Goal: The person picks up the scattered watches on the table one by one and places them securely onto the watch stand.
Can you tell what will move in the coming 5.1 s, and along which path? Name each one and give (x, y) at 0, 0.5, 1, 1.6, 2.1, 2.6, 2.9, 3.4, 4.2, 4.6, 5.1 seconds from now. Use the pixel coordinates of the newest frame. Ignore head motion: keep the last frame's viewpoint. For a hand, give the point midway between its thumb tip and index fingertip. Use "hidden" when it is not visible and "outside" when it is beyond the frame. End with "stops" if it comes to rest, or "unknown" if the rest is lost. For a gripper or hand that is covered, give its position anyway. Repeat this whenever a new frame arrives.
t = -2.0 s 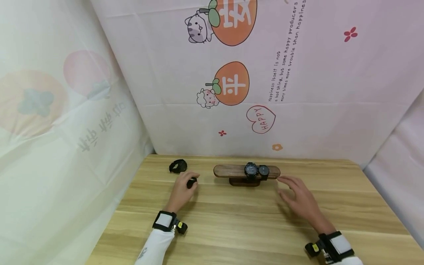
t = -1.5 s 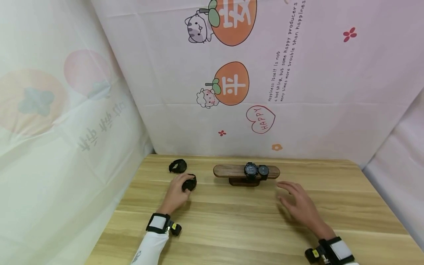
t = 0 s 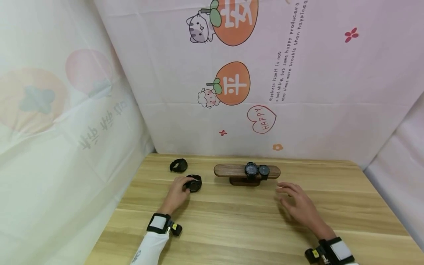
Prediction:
large black wristwatch: (193, 184) (200, 185) (205, 187) (211, 188) (217, 189) (222, 189) (226, 190) (233, 191) (242, 193) (246, 192) (248, 193)
left hand: (195, 184) (202, 185) (207, 186) (214, 186) (219, 186) (224, 186) (228, 186) (235, 187) (244, 188) (247, 188) (249, 189)
right hand: (282, 195) (282, 196) (279, 197) (278, 196) (277, 197) (276, 197) (272, 195) (267, 194) (260, 194) stops

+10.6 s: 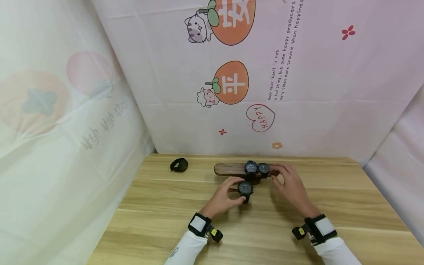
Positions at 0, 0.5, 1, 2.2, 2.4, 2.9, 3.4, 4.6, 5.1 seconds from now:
large black wristwatch: (245, 190) (242, 188) (235, 184) (224, 181) (223, 181) (217, 180) (215, 179) (211, 174) (212, 171)
left hand: (248, 188) (245, 187) (238, 183) (227, 181) (226, 180) (220, 179) (218, 179) (215, 173) (216, 171)

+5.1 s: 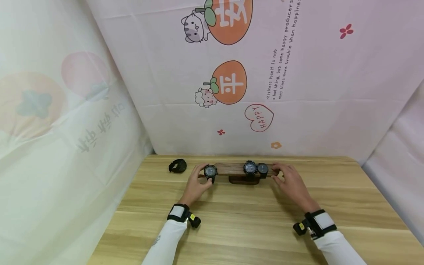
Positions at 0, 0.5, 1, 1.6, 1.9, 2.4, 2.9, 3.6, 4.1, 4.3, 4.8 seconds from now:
large black wristwatch: (211, 172) (211, 171) (212, 170) (214, 169) (214, 168) (216, 168) (217, 168) (220, 168) (221, 168) stops
left hand: (214, 171) (215, 170) (216, 169) (218, 168) (218, 167) (220, 168) (221, 168) (224, 167) (226, 167) stops

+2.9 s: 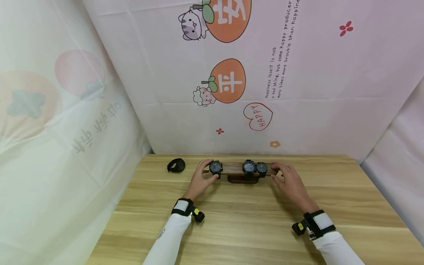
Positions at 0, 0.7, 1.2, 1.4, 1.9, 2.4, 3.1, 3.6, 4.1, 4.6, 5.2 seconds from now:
large black wristwatch: (216, 168) (219, 167) (220, 167) (221, 167) (223, 168) (224, 168) (227, 168) (230, 168) (233, 168) stops
left hand: (220, 167) (223, 167) (224, 167) (225, 167) (227, 167) (228, 167) (231, 167) (234, 168) (237, 168) stops

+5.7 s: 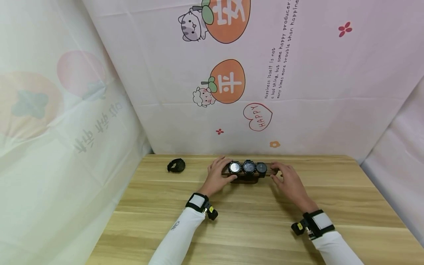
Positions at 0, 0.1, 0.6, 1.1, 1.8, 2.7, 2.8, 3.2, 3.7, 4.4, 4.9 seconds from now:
black wristwatch: (176, 165) (176, 165) (176, 165) (176, 165) (176, 165) (178, 166) (178, 167) (182, 169) (183, 169) stops
left hand: (239, 168) (239, 168) (234, 168) (222, 169) (207, 169) (187, 165) (187, 165) (189, 165) (191, 167) stops

